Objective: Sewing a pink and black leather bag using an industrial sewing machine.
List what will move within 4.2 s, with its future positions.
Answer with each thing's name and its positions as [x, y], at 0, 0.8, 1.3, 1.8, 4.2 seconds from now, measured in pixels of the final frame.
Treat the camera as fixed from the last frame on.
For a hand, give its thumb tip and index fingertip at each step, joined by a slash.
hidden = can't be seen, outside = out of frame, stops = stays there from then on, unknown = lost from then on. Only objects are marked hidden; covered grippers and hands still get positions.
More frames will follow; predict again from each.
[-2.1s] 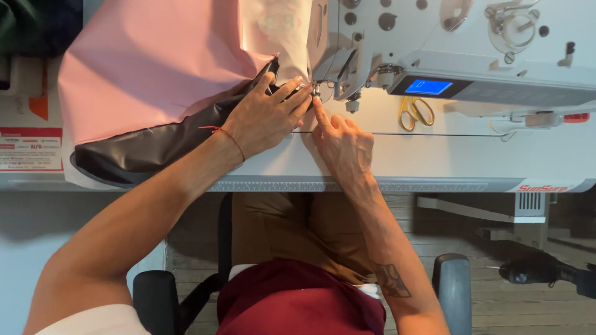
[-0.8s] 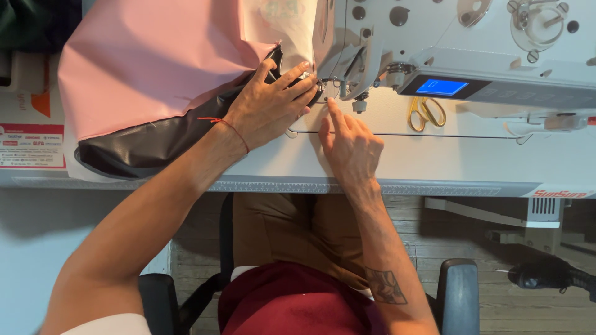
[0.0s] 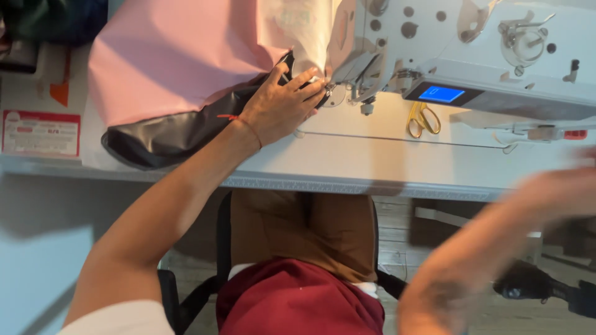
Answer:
pink and black leather bag: [207, 70] [202, 71] [201, 70] [221, 57] [231, 181]
left hand: [313, 114]/[321, 92] [315, 116]/[321, 92] [314, 120]/[321, 91] [250, 48]/[275, 19] unknown
right hand: [458, 132]/[459, 124] [529, 146]/[518, 137] unknown

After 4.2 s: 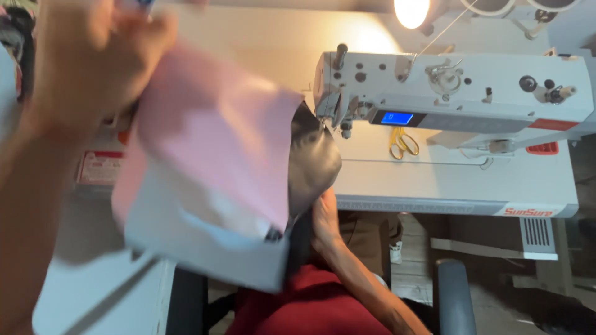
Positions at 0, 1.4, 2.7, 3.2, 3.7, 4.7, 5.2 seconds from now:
pink and black leather bag: [223, 163] [228, 178] [236, 169] [227, 185] [227, 182] [235, 172] [236, 182]
left hand: [121, 36]/[136, 14] [308, 160]/[304, 146] [305, 186]/[304, 167] [282, 188]/[284, 173] [275, 188]/[280, 172] [256, 168]/[267, 150] [292, 128]/[311, 101]
right hand: [315, 183]/[311, 169] [282, 190]/[289, 172] [296, 186]/[289, 174] [298, 251]/[290, 241] [294, 250]/[309, 254] [309, 216]/[306, 216] [317, 224]/[327, 200]

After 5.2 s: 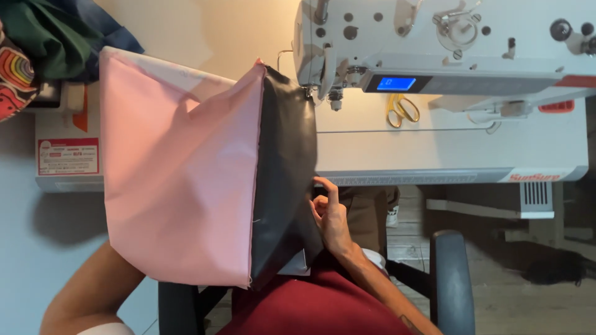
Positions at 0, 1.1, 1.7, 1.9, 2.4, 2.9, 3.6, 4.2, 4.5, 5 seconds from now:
pink and black leather bag: [205, 169] [204, 168] [200, 156] [200, 153] [206, 154] [204, 154] [201, 151] [199, 148] [206, 137] [200, 144]
left hand: [257, 107]/[284, 65] [103, 238]/[103, 221] [297, 148]/[296, 105] [302, 149]/[298, 102] [309, 142]/[298, 99] [309, 150]/[294, 101] [312, 143]/[295, 94] [303, 129]/[290, 102] [302, 126]/[294, 102] [299, 130]/[297, 98]
right hand: [307, 205]/[318, 179] [305, 205]/[313, 173] [300, 190]/[302, 195] [300, 189]/[307, 196] [311, 184]/[322, 182] [312, 183]/[322, 182] [310, 183]/[321, 184] [307, 184]/[320, 182] [309, 182]/[317, 178] [308, 183]/[310, 167]

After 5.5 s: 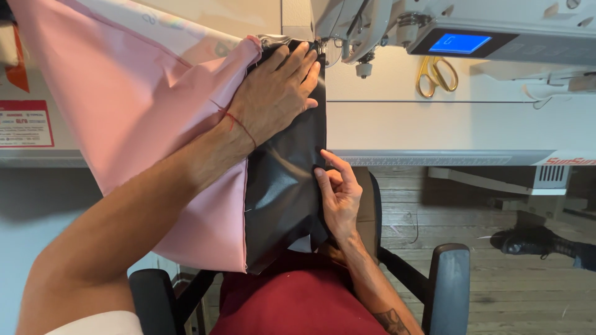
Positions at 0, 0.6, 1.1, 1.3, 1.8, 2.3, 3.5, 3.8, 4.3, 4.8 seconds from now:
left hand: [312, 108]/[311, 63] [311, 108]/[309, 63] [312, 108]/[309, 61] [311, 107]/[307, 61] [312, 105]/[308, 67] [315, 107]/[311, 63] [316, 107]/[317, 70] [316, 108]/[317, 68] [314, 104]/[317, 60] [314, 121]/[309, 63]
right hand: [317, 171]/[324, 152] [318, 171]/[324, 152] [317, 172]/[325, 152] [318, 171]/[325, 152] [320, 168]/[325, 155] [321, 167]/[331, 166] [325, 165]/[333, 159] [322, 165]/[331, 161] [319, 164]/[330, 160] [321, 160]/[330, 155]

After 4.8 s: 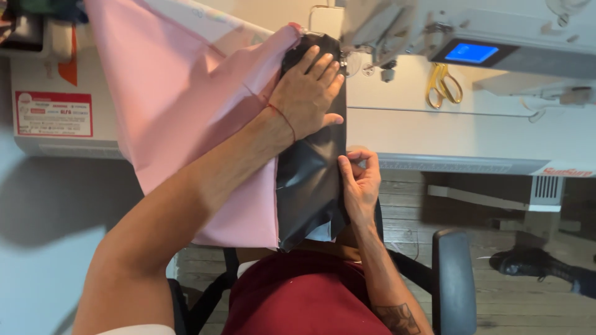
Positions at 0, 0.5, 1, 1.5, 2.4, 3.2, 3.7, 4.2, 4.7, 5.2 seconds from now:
pink and black leather bag: [228, 107] [232, 124] [228, 134] [210, 136] [236, 123] [246, 130] [242, 124] [226, 122] [239, 126] [245, 118]
left hand: [339, 123]/[337, 73] [332, 114]/[310, 57] [329, 109]/[311, 58] [302, 83]/[304, 63] [260, 222]/[265, 210] [320, 257]/[319, 234] [297, 236]/[296, 233] [292, 194]/[291, 164] [273, 179]/[273, 177] [267, 176]/[291, 155]
right hand: [344, 158]/[352, 154] [345, 168]/[345, 168] [352, 181]/[343, 183] [349, 190]/[344, 185] [356, 195]/[324, 195] [337, 210]/[316, 213] [329, 222]/[317, 228] [331, 184]/[317, 180] [333, 184]/[316, 183] [343, 185]/[329, 186]

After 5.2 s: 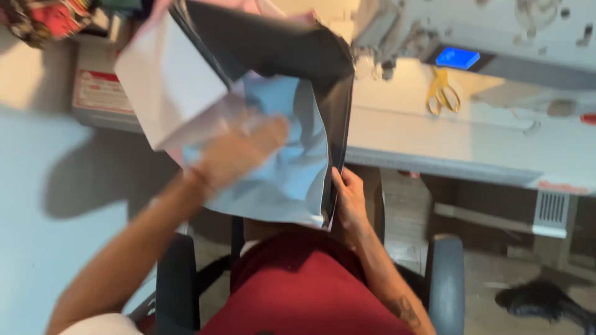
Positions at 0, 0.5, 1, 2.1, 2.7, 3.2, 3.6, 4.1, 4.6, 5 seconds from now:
pink and black leather bag: [247, 102] [236, 100] [234, 102] [237, 99] [247, 97] [238, 112] [234, 110] [227, 112] stops
left hand: [262, 150]/[283, 132] [274, 153]/[269, 150] [331, 150]/[332, 94] [293, 128]/[296, 113] [257, 113]/[268, 93] [328, 182]/[320, 170] [335, 173]/[324, 161] [331, 130]/[337, 94] [330, 137]/[329, 83] [329, 136]/[333, 85]
right hand: [332, 169]/[321, 171] [330, 171]/[329, 189] [317, 168]/[312, 170] [317, 174]/[330, 141] [319, 178]/[337, 144] [341, 174]/[340, 152] [336, 167]/[331, 173] [331, 164]/[333, 175] [332, 166]/[336, 145] [330, 166]/[333, 147]

